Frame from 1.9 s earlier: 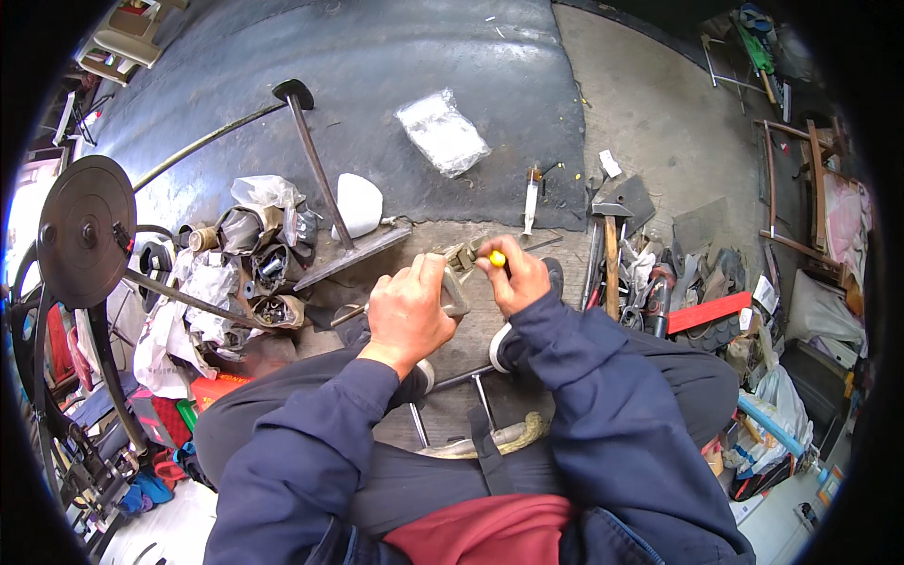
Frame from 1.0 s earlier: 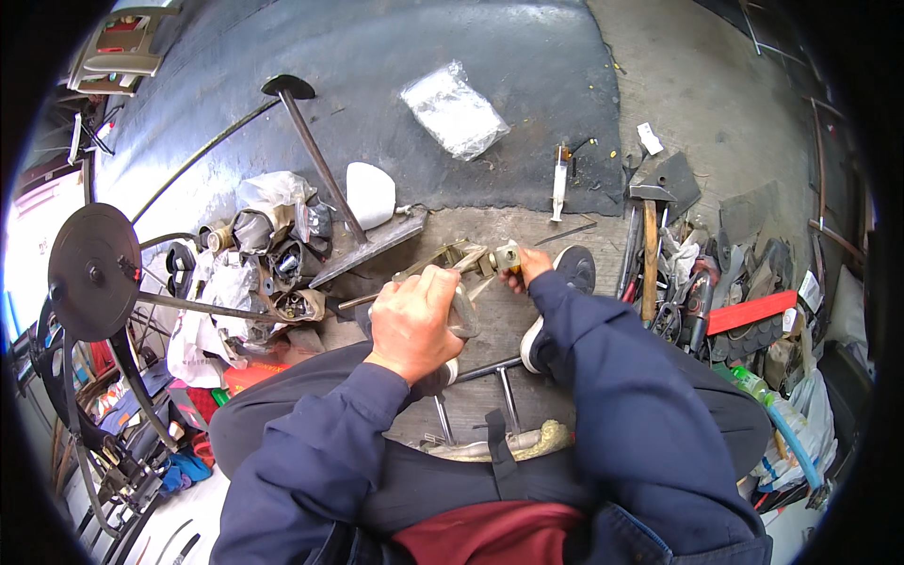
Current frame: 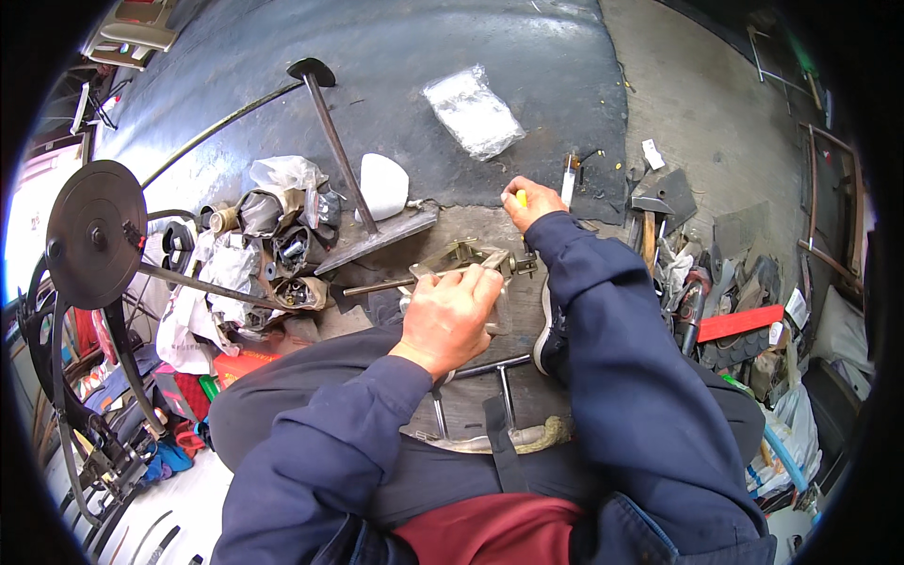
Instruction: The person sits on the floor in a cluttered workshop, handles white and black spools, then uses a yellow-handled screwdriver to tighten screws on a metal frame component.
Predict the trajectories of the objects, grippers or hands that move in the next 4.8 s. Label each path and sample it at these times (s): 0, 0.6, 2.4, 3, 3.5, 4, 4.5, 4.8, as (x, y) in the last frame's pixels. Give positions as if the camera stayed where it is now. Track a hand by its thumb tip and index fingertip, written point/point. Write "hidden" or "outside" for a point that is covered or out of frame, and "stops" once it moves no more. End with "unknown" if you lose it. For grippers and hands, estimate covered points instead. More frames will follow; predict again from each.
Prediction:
yellow-handled screwdriver: (523, 206) (523, 285) (531, 253) (530, 244) (529, 295) (550, 264) (550, 278) (541, 282)
left hand: (475, 312)/(489, 287) (471, 307)/(487, 280) (467, 282)/(464, 251) (476, 321)/(493, 295) (477, 313)/(491, 289) (488, 294)/(493, 267) (492, 301)/(501, 268) (490, 317)/(502, 289)
right hand: (496, 194)/(508, 194) (531, 268)/(509, 292) (513, 250)/(545, 266) (491, 208)/(512, 218) (527, 290)/(517, 314) (555, 279)/(556, 258) (545, 297)/(544, 298) (533, 291)/(537, 283)

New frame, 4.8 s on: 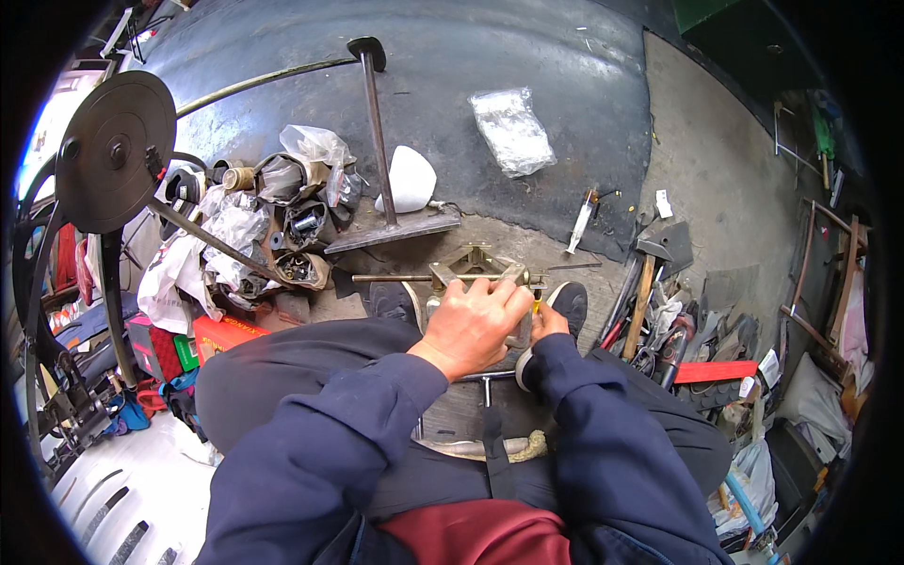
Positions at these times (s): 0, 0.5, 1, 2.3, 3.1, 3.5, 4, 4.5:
yellow-handled screwdriver: (537, 304) (566, 207) (573, 265) (541, 260) (542, 258) (535, 265) (533, 275) (559, 271)
left hand: (497, 326)/(516, 300) (483, 338)/(502, 323) (484, 335)/(507, 314) (486, 349)/(507, 328) (487, 341)/(506, 327) (487, 342)/(505, 328) (492, 340)/(508, 327) (515, 326)/(531, 300)
right hand: (528, 311)/(532, 303) (571, 204)/(550, 192) (580, 242)/(597, 225) (544, 235)/(546, 225) (548, 228)/(550, 220) (533, 237)/(531, 232) (525, 249)/(525, 249) (557, 253)/(569, 258)

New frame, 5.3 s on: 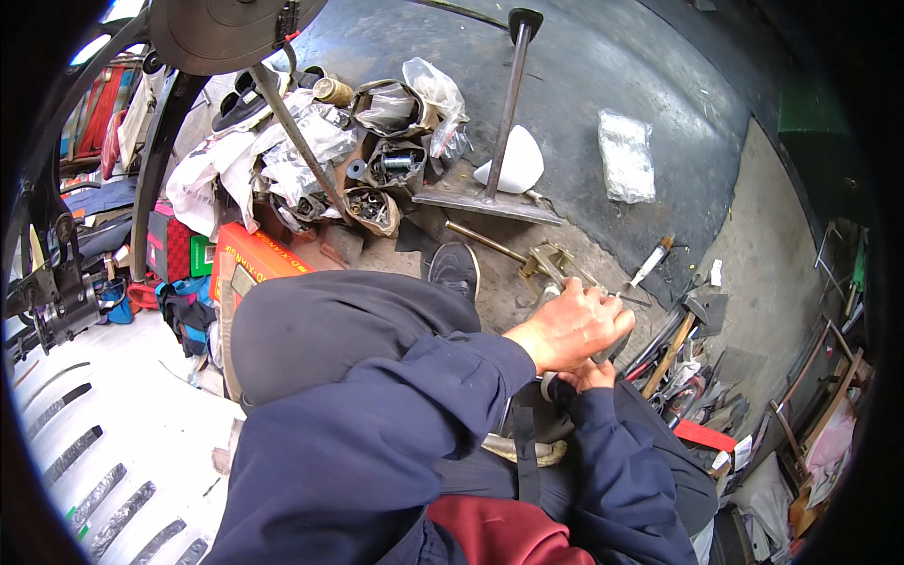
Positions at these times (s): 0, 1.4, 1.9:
left hand: (599, 334)/(616, 317) (582, 332)/(603, 316) (575, 334)/(602, 314)
right hand: (583, 347)/(587, 335) (595, 345)/(582, 341) (642, 263)/(636, 251)

